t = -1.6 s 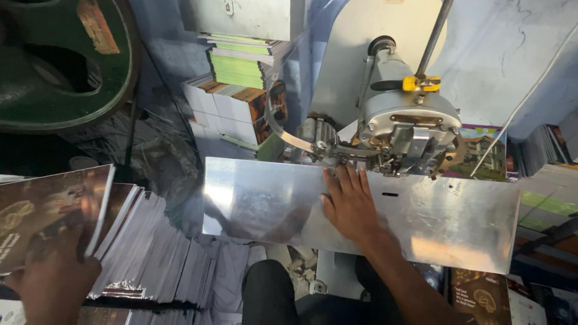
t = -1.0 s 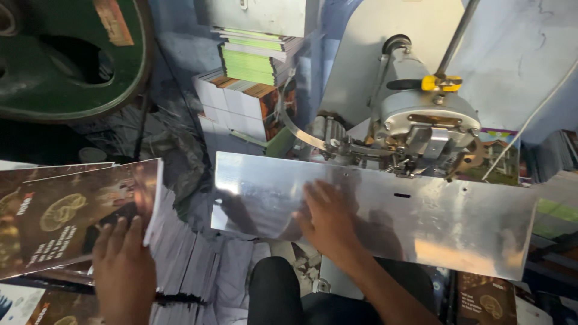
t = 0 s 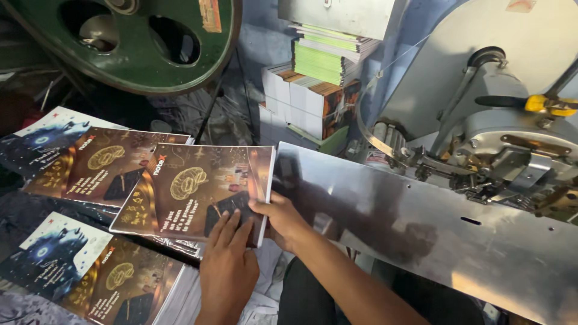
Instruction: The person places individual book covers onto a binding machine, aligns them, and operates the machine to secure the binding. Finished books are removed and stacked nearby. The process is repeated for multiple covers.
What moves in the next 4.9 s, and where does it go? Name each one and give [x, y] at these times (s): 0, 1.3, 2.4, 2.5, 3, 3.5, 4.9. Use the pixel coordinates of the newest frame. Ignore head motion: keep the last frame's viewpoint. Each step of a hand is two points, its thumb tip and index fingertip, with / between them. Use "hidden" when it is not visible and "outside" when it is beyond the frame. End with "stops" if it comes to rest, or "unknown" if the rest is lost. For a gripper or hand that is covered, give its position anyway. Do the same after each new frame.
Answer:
brown noteX notebook with brain cover: [199, 192] [323, 223] [339, 226] [340, 226] [336, 219] [298, 204] [305, 183]
left hand: [244, 249]/[247, 220] [315, 186]/[318, 163] [299, 179]/[290, 163] [291, 179]/[291, 165] [274, 228]/[275, 213] [243, 228]/[249, 214] [263, 141]/[265, 140]
right hand: [253, 203]/[251, 193] [378, 245]/[369, 229] [394, 251]/[386, 236] [395, 251]/[387, 236] [398, 244]/[386, 230] [379, 256]/[384, 214] [368, 179]/[359, 181]

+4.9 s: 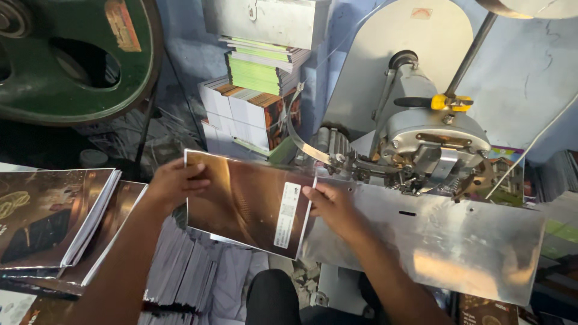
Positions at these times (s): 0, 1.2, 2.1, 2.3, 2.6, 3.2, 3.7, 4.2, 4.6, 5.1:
brown noteX notebook with brain cover: [248, 203] [279, 218] [306, 220] [319, 223] [330, 225] [359, 231] [364, 236] [361, 234] [365, 233] [376, 238]
left hand: [199, 166]/[202, 163] [241, 176]/[236, 184] [269, 176]/[252, 184] [279, 179]/[257, 180] [289, 183]/[267, 183] [320, 192]/[299, 190] [323, 194]/[303, 194] [319, 188]/[307, 190] [323, 194]/[305, 194] [333, 197]/[313, 198]
right hand: [308, 191]/[301, 193] [336, 192]/[345, 206] [367, 195]/[375, 209] [378, 199]/[386, 207] [391, 200]/[399, 204] [428, 215]/[441, 220] [434, 221]/[440, 197] [427, 217]/[436, 193] [432, 217]/[438, 194] [444, 222]/[451, 200]

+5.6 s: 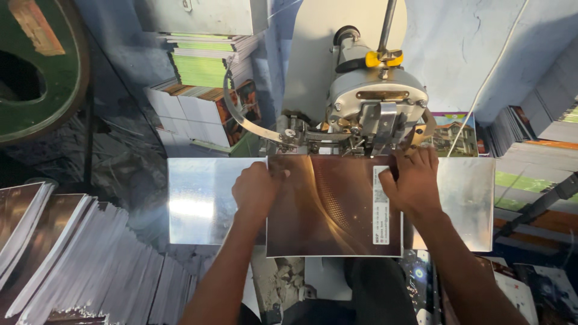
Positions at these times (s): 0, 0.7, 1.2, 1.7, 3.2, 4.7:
brown noteX notebook with brain cover: [334, 206] [356, 201] [370, 202] [371, 203] [397, 204] [417, 202]
left hand: [287, 173]/[268, 178] [300, 175]/[289, 187] [314, 175]/[302, 183] [316, 177]/[304, 184] [343, 180]/[323, 185] [359, 179]/[339, 187]
right hand: [385, 173]/[392, 149] [379, 172]/[391, 149] [396, 172]/[408, 153] [398, 172]/[410, 156] [369, 165]/[380, 151] [386, 163]/[397, 149]

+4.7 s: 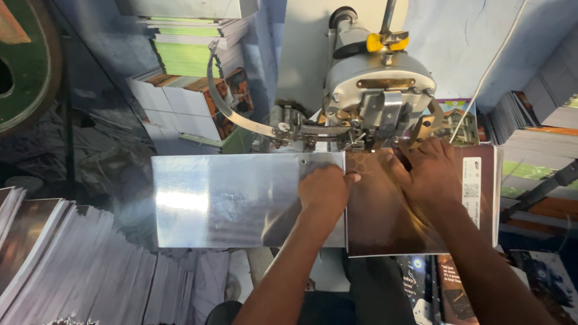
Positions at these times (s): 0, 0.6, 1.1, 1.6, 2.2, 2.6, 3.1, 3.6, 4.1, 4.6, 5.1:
brown noteX notebook with brain cover: [420, 200] [420, 204] [438, 200] [493, 200] outside outside outside outside outside outside outside
left hand: [359, 176]/[338, 184] [361, 179]/[341, 189] [375, 199]/[359, 202] [488, 215]/[439, 228] outside [544, 208]/[547, 208] [546, 215]/[550, 207] [548, 210]/[538, 179] [445, 195]/[444, 177] [443, 199]/[447, 183] [438, 213]/[441, 196]
right hand: [388, 160]/[399, 144] [405, 171]/[421, 151] [443, 176]/[439, 135] [508, 183]/[499, 160] outside outside outside outside outside [526, 296]/[570, 293] [500, 240]/[539, 209]

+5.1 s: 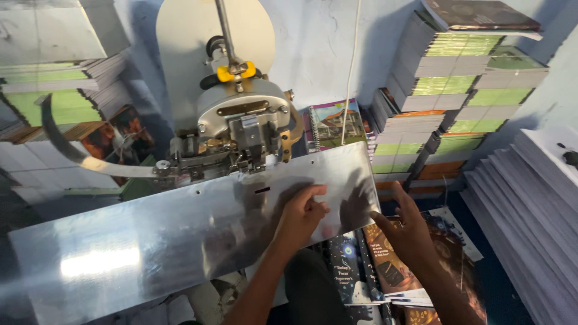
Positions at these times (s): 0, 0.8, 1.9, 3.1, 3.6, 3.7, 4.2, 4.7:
left hand: [325, 205]/[326, 190] [166, 243]/[154, 220] [155, 264]/[152, 237] outside outside outside outside outside
right hand: [373, 215]/[396, 182] [246, 230]/[246, 198] [146, 220]/[144, 192] [143, 222]/[144, 194] [147, 222]/[148, 194] [143, 221]/[147, 193] outside/[79, 283] outside

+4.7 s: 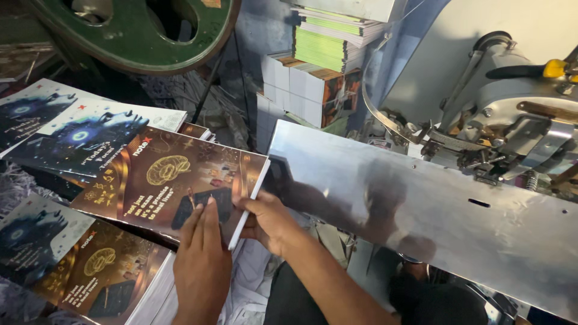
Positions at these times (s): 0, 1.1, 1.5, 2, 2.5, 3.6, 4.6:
brown noteX notebook with brain cover: [176, 184] [338, 199] [353, 203] [366, 201] [359, 197] [279, 168] [323, 161]
left hand: [218, 243]/[210, 203] [330, 167]/[321, 135] [336, 170]/[333, 139] [321, 161]/[315, 138] [279, 183]/[286, 175] [192, 170]/[195, 160] [259, 118]/[261, 114]
right hand: [238, 196]/[236, 196] [373, 226]/[366, 208] [386, 228]/[379, 210] [400, 227]/[396, 215] [408, 228]/[401, 212] [359, 225]/[348, 211] [384, 161]/[375, 159]

